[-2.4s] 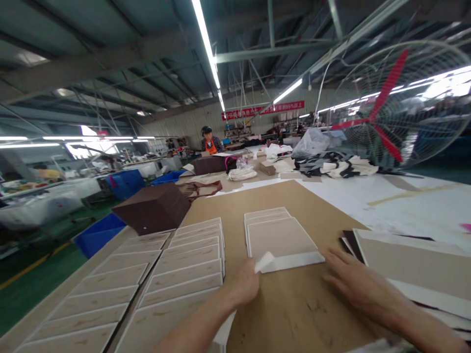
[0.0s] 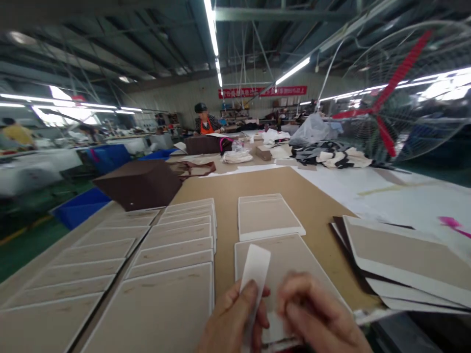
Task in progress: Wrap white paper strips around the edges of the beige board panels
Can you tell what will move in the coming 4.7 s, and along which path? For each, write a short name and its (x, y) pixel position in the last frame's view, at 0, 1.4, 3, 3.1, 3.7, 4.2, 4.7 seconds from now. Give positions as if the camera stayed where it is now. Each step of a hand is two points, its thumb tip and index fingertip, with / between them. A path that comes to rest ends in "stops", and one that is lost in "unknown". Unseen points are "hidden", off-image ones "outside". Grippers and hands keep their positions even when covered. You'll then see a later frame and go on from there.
bunch of white paper strips: (252, 279) (238, 274) (261, 296) stops
white paper strip: hidden (258, 265) (265, 244) (264, 244) (265, 244) stops
left hand: (257, 276)/(265, 294) (253, 271)/(254, 277) (244, 282)/(250, 270) (244, 283)/(249, 266) (246, 292)/(251, 268) (241, 289)/(249, 269) (234, 295)/(248, 268)
right hand: (298, 331)/(276, 334) (277, 265)/(268, 262) (253, 243)/(262, 245) (252, 244)/(261, 245) (260, 245)/(262, 243) (288, 238)/(286, 233) (291, 238)/(294, 233)

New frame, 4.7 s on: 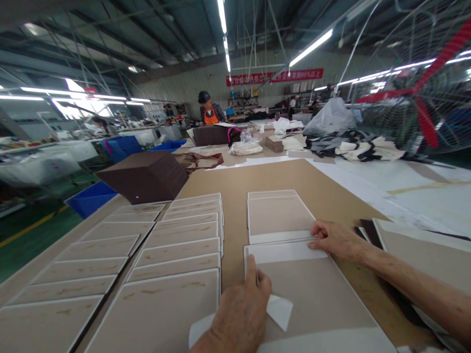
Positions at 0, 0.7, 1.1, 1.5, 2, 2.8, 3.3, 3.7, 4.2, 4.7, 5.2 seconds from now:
bunch of white paper strips: (275, 309) (275, 310) (274, 309) (274, 304) (258, 287) (276, 333) (281, 338) (279, 338) (281, 342) (280, 339) (277, 336)
left hand: (245, 308)/(260, 276) (245, 307)/(260, 275) (243, 303)/(260, 275) (245, 295)/(260, 278) (239, 277)/(255, 260) (246, 325)/(257, 282) (251, 335)/(259, 283) (250, 333)/(259, 282) (254, 338)/(261, 283) (255, 326)/(260, 284) (241, 312)/(257, 285)
right hand: (311, 245)/(314, 239) (317, 229)/(317, 226) (285, 286)/(285, 249) (317, 310)/(320, 258) outside/(303, 300) (280, 281)/(265, 255) (269, 280)/(257, 254) (261, 283)/(251, 254) (271, 276)/(259, 256) (281, 274)/(269, 250) (291, 261)/(290, 240)

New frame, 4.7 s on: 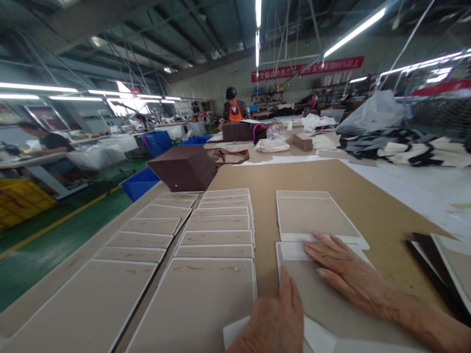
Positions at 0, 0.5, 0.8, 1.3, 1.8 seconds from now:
beige panel with dark brown back: (335, 302) (335, 302) (335, 302) (335, 302) (334, 290)
bunch of white paper strips: (315, 335) (312, 332) (310, 334) (308, 331) (310, 319)
left hand: (289, 317)/(292, 280) (275, 302)/(289, 280) (273, 300)/(289, 281) (271, 301)/(289, 281) (280, 296)/(294, 274)
right hand: (315, 274)/(301, 248) (329, 263)/(325, 241) (318, 282)/(314, 251) (328, 282)/(331, 251) (352, 266)/(345, 251)

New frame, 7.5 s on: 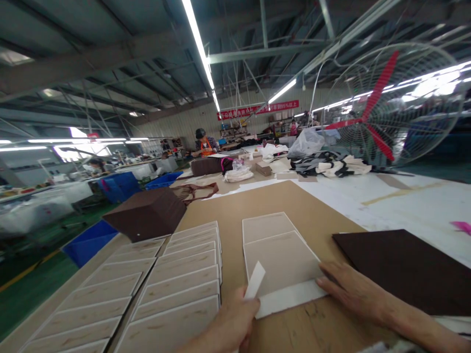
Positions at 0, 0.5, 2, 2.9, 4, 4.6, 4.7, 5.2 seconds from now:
beige panel with white border: (283, 270) (296, 306) stops
bunch of white paper strips: (253, 284) (259, 306) (270, 292) (260, 293) (277, 329) (278, 326) stops
white paper strip: hidden hidden hidden (287, 281) (277, 268) (274, 273) stops
left hand: (257, 301)/(260, 303) (267, 304)/(272, 323) (279, 291)/(275, 299) (288, 293)/(282, 295) (258, 322)/(264, 313) (259, 321)/(263, 304) (261, 324)/(263, 304) (263, 339)/(265, 303)
right hand: (319, 281)/(318, 270) (322, 311)/(321, 328) (297, 310)/(292, 314) (286, 287)/(279, 289) (256, 271)/(263, 269) (258, 275)/(263, 273) stops

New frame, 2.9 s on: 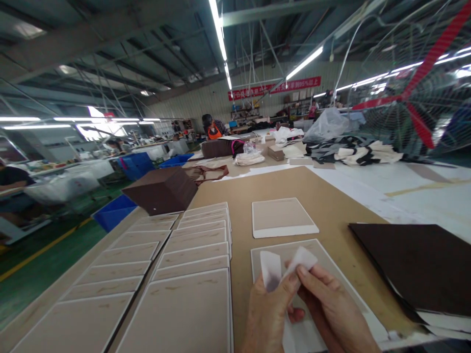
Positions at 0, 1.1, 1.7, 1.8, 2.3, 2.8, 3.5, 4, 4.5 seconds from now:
bunch of white paper strips: (270, 271) (283, 303) (285, 301) (285, 301) (285, 299) (281, 298) (278, 300) (279, 299) (275, 296)
white paper strip: (300, 263) (287, 250) (284, 254) (283, 254) (283, 253) (289, 249) (287, 251) (413, 230) (413, 230)
left hand: (301, 275)/(293, 275) (266, 294)/(271, 288) (266, 294)/(270, 279) (268, 297)/(271, 280) (269, 309)/(272, 280) (258, 309)/(271, 281) (255, 310)/(269, 280) (254, 306)/(269, 281) (251, 301)/(267, 281)
right hand: (299, 269)/(291, 269) (266, 250)/(272, 250) (267, 254)/(272, 253) (267, 254)/(272, 253) (268, 254)/(272, 252) (311, 243)/(315, 241) (314, 248)/(318, 242) (305, 244)/(301, 236) (308, 268)/(318, 242)

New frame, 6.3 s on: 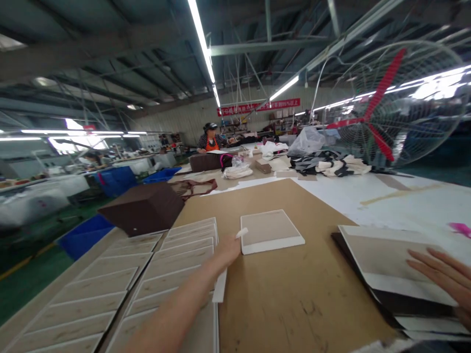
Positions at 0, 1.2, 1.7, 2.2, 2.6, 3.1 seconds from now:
beige panel with white border: (401, 260) (380, 271) stops
beige panel with white border: (269, 230) (296, 328) (288, 331) stops
bunch of white paper strips: (239, 235) outside outside (264, 325) (287, 309) (294, 266)
left hand: (246, 241)/(241, 243) outside (230, 296)/(265, 313) (259, 287)/(266, 301) (276, 305)/(274, 320) (264, 330)/(269, 319)
right hand: (433, 296)/(402, 267) outside/(352, 333) unknown

